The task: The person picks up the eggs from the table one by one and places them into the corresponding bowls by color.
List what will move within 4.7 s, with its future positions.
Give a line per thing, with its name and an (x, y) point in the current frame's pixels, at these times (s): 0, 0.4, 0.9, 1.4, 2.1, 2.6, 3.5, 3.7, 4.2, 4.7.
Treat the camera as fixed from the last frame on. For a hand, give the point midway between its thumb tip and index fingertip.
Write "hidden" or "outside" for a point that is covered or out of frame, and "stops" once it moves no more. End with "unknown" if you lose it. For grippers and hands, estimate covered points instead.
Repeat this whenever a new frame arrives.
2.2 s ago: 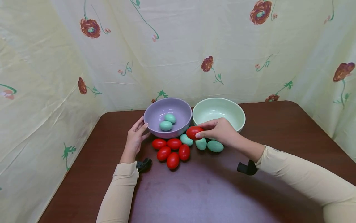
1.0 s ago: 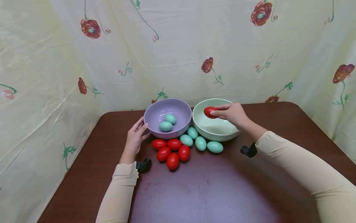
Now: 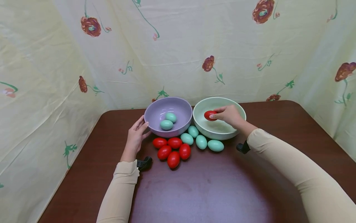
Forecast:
right hand: (212, 114) (211, 116) (210, 120) (210, 120) (212, 113) (203, 124) (187, 145) (185, 147) (182, 148) (182, 153)

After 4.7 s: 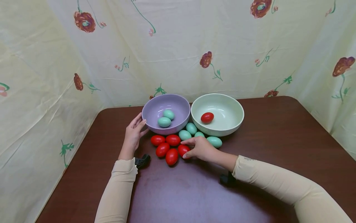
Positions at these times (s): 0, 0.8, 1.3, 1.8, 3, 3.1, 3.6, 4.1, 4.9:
red plastic egg: (184, 151) (185, 152) (186, 147) (191, 138) (202, 120) (202, 118) (207, 112) (212, 107) (216, 105)
right hand: (180, 151) (181, 150) (183, 145) (188, 136) (200, 116) (202, 115) (206, 108) (212, 103) (215, 102)

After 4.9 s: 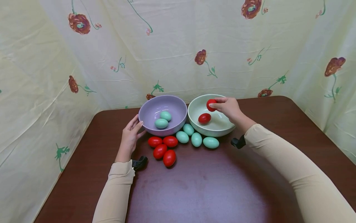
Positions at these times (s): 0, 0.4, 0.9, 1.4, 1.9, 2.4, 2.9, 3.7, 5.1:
red plastic egg: (212, 105) (212, 105) (212, 105) (211, 106) (211, 107) (209, 110) (208, 112) stops
right hand: (211, 102) (212, 102) (212, 102) (211, 103) (210, 105) (208, 107) (206, 110) (207, 107) (220, 140)

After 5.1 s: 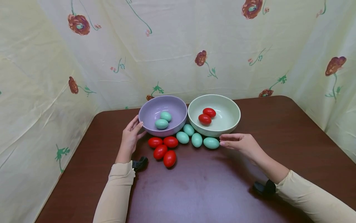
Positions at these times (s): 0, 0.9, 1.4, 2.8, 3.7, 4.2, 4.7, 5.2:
mint green plastic egg: (211, 143) (211, 143) (211, 143) (209, 144) (202, 143) (192, 131) (181, 120) (167, 114)
right hand: (221, 140) (218, 142) (218, 142) (210, 144) (203, 141) (193, 130) (181, 118) (166, 112)

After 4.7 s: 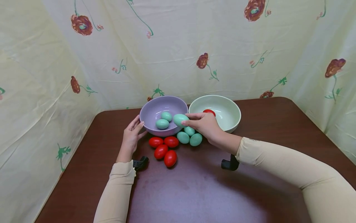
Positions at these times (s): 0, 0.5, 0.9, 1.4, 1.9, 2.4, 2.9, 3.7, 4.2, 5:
mint green plastic egg: (181, 120) (168, 114) (159, 110) (151, 104) (153, 109) (155, 112) (157, 115) (158, 117) (158, 121) (157, 118)
right hand: (182, 119) (167, 112) (158, 109) (150, 103) (152, 107) (154, 112) (154, 115) (157, 117) (157, 121) (157, 114)

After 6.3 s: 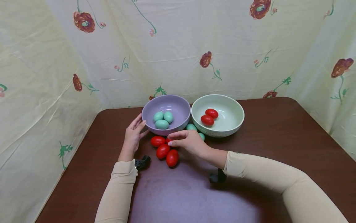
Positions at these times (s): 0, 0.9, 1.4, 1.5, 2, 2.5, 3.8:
red plastic egg: (172, 158) (172, 158) (172, 158) (172, 158) (172, 158) (172, 158) (181, 152)
right hand: (167, 140) (176, 152) (175, 155) (174, 155) (171, 156) (169, 156) (177, 152)

